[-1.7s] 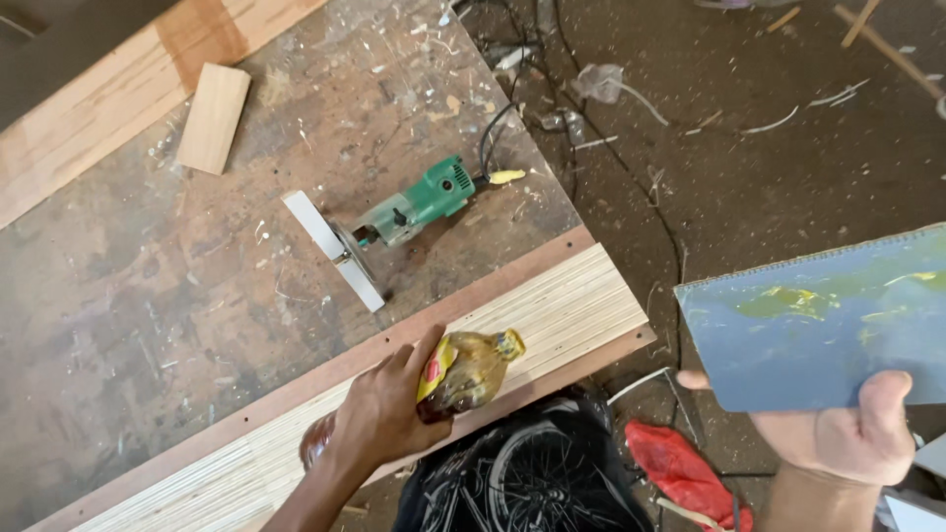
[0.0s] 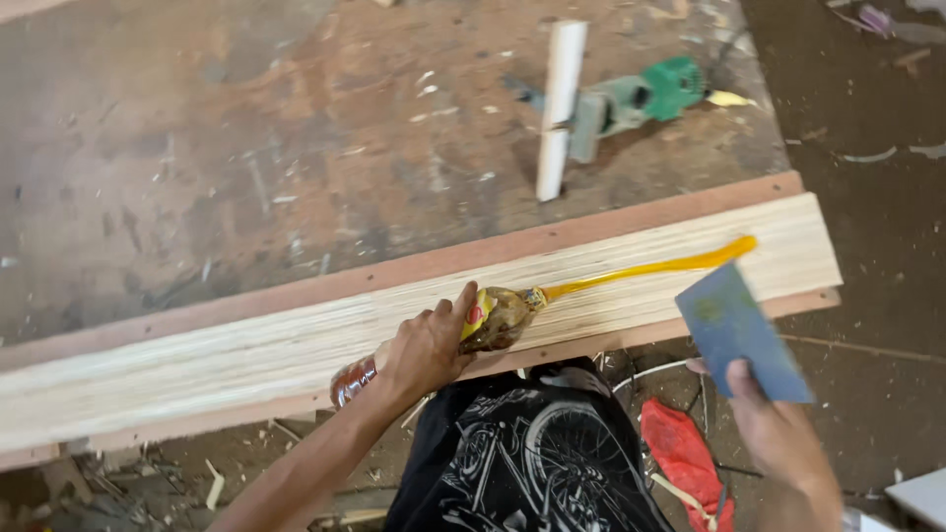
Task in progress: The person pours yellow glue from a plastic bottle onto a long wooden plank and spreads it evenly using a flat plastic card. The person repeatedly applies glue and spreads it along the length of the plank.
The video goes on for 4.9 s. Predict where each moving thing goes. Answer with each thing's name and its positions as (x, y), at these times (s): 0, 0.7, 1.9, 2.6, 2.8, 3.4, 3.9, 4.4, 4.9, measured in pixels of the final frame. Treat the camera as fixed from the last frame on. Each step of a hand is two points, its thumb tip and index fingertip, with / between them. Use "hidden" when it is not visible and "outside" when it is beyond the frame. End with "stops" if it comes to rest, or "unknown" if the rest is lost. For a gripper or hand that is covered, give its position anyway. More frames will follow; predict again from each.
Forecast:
plastic glue bottle: (451, 335) (262, 395) (302, 212) stops
gray plastic spreader card: (739, 334) (418, 354) (734, 291) (777, 249) (779, 236) (785, 228) (824, 283) (797, 275) (828, 319)
left hand: (469, 359)/(470, 284) (324, 423)/(270, 347) (275, 250)/(254, 268) (345, 436)/(351, 468) (368, 440)/(369, 473) (410, 438)/(409, 468) (432, 423)/(413, 458) (515, 403)/(501, 406) (482, 417)/(473, 423)
right hand: (749, 369)/(714, 342) (468, 380)/(403, 328) (788, 318)/(733, 279) (806, 277)/(770, 228) (811, 264)/(776, 216) (822, 256)/(790, 214) (869, 298)/(820, 261) (850, 310)/(802, 273) (892, 351)/(829, 315)

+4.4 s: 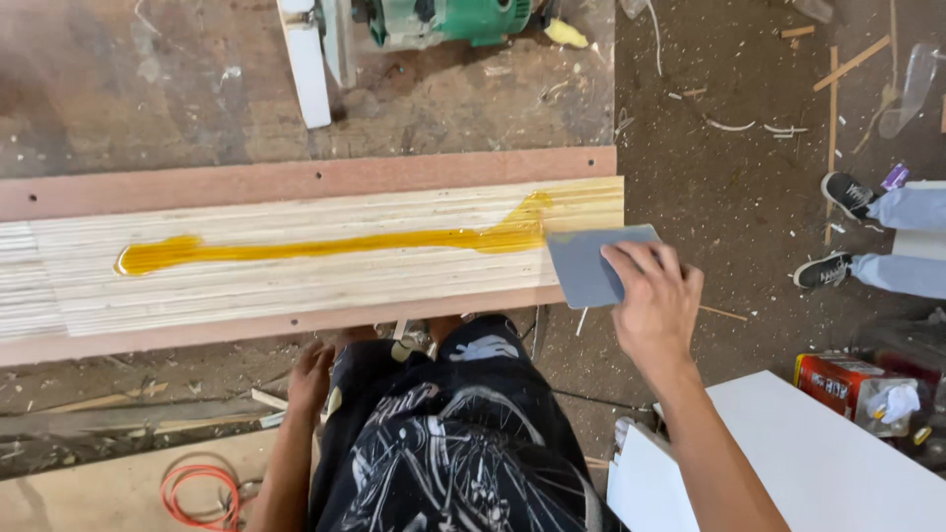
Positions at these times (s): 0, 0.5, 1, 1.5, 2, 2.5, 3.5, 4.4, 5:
gray plastic spreader card: (603, 265) (619, 312) (536, 236) (544, 215) (561, 223) (577, 310) (493, 217) (504, 218) (531, 322)
left hand: (330, 351)/(320, 350) (295, 362)/(289, 365) (301, 360)/(293, 363) (283, 383)/(285, 386) (306, 368)/(298, 370) (314, 366)/(306, 370) (230, 389)/(230, 387) (266, 376)/(261, 376) (268, 362)/(260, 361)
right hand: (637, 308)/(606, 264) (660, 350)/(620, 308) (566, 283)/(540, 234) (578, 245)/(548, 201) (590, 268)/(560, 228) (617, 350)/(580, 314) (525, 247)/(493, 207) (540, 254)/(507, 225) (563, 350)/(528, 322)

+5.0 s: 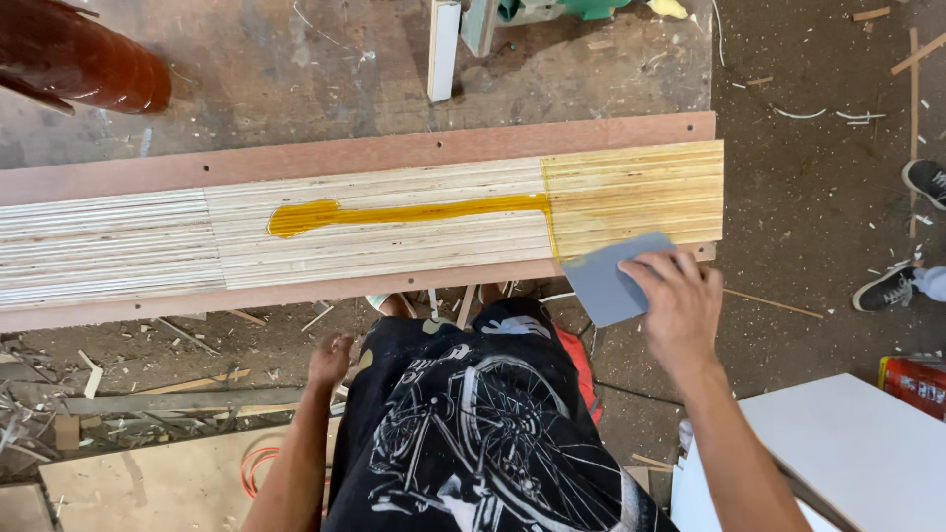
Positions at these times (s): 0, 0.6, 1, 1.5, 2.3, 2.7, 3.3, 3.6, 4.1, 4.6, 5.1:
gray plastic spreader card: (624, 278) (537, 197) (529, 195) (543, 186) (568, 222) (582, 275) (506, 198) (495, 199) (494, 189) (508, 234) (534, 294)
left hand: (353, 332)/(343, 333) (339, 327)/(335, 326) (310, 334)/(307, 335) (324, 327)/(319, 330) (325, 337)/(316, 342) (327, 337)/(319, 341) (323, 333)/(318, 335) (301, 337)/(300, 337) (316, 335)/(312, 337) stops
right hand: (657, 305)/(621, 277) (565, 242)/(535, 196) (559, 237)/(528, 198) (577, 211)/(543, 183) (592, 249)/(565, 218) (612, 302)/(583, 273) (533, 233)/(502, 190) (523, 226)/(496, 190) (522, 222)/(496, 188) (536, 274)/(506, 233) (571, 325)/(534, 291)

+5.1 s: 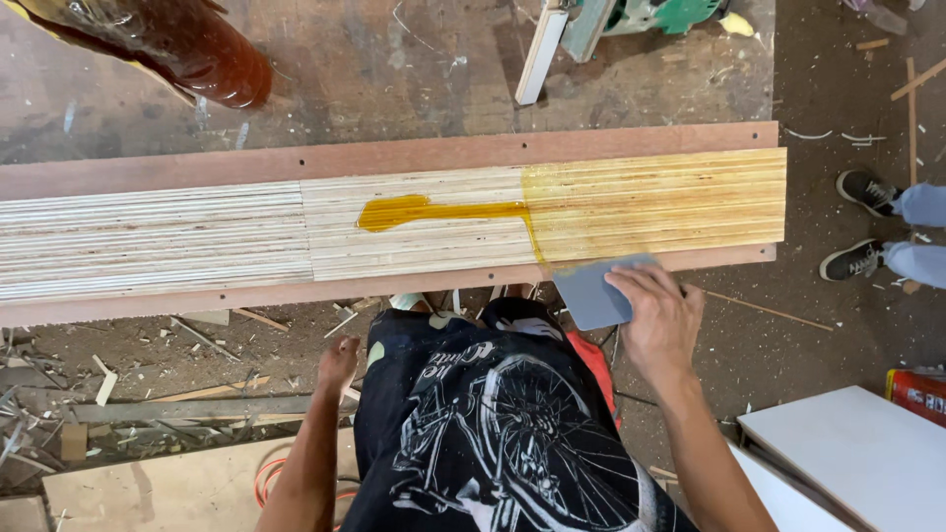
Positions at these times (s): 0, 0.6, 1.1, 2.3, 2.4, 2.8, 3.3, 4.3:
gray plastic spreader card: (609, 291) (518, 201) (520, 207) (530, 202) (531, 226) (536, 244) (538, 244) (558, 280)
left hand: (357, 337)/(352, 338) (346, 332)/(341, 335) (323, 334)/(323, 338) (336, 334)/(335, 343) (356, 300)/(357, 305) (499, 161)/(507, 138) (284, 230)/(258, 179) (174, 330)/(152, 318)
right hand: (647, 322)/(609, 289) (548, 232)/(516, 193) (544, 241)/(520, 204) (554, 240)/(528, 206) (556, 264)/(531, 226) (564, 277)/(535, 238) (560, 281)/(536, 242) (595, 304)/(563, 277)

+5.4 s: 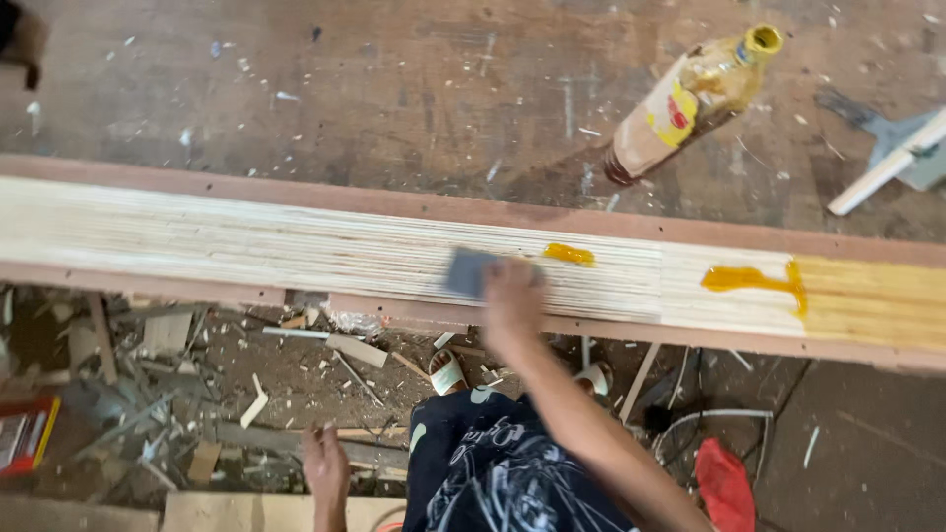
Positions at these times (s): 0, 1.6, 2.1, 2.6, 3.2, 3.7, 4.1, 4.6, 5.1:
gray plastic spreader card: (488, 275) (662, 310) (335, 354) (804, 306) (801, 288) (852, 318) (785, 283) (786, 280) (794, 278)
left hand: (330, 426)/(318, 418) (432, 436)/(431, 441) unknown
right hand: (493, 281)/(483, 265) (698, 336)/(663, 304) (377, 352)/(384, 337) (856, 347)/(815, 293) (836, 320)/(794, 273) (888, 359)/(862, 296) (812, 312)/(782, 265) (813, 307)/(786, 263) (829, 306)/(794, 265)

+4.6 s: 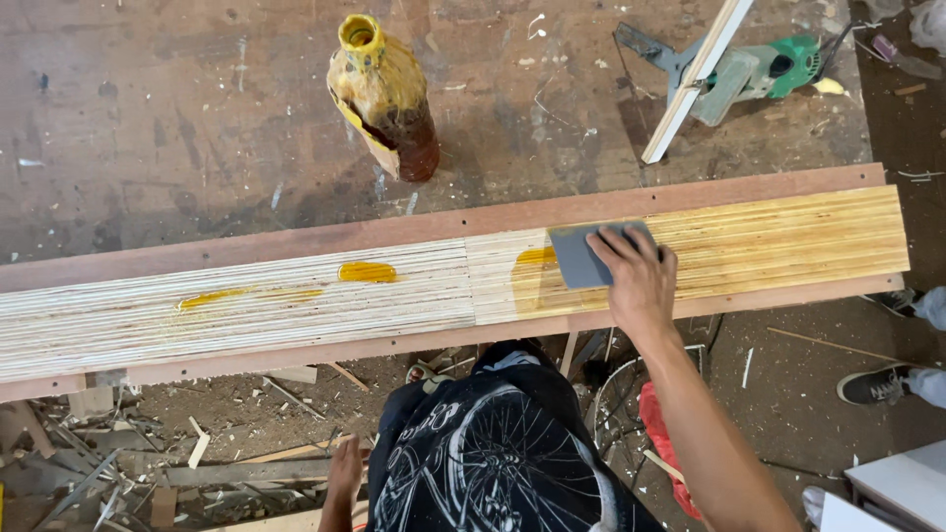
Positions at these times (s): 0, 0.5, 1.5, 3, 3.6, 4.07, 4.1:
gray plastic spreader card: (599, 253) (608, 249) (601, 308) (556, 269) (595, 340) (506, 273) (503, 270)
left hand: (353, 434)/(366, 443) (358, 428)/(371, 441) (346, 428)/(356, 442) (344, 446)/(358, 455) (342, 433)/(349, 440) (334, 446)/(346, 459) (332, 447)/(344, 460)
right hand: (629, 277)/(595, 235) (644, 272)/(605, 235) (626, 342)/(599, 291) (593, 287)/(555, 257) (635, 356)/(596, 341) (535, 287)/(502, 257) (531, 285)/(497, 256)

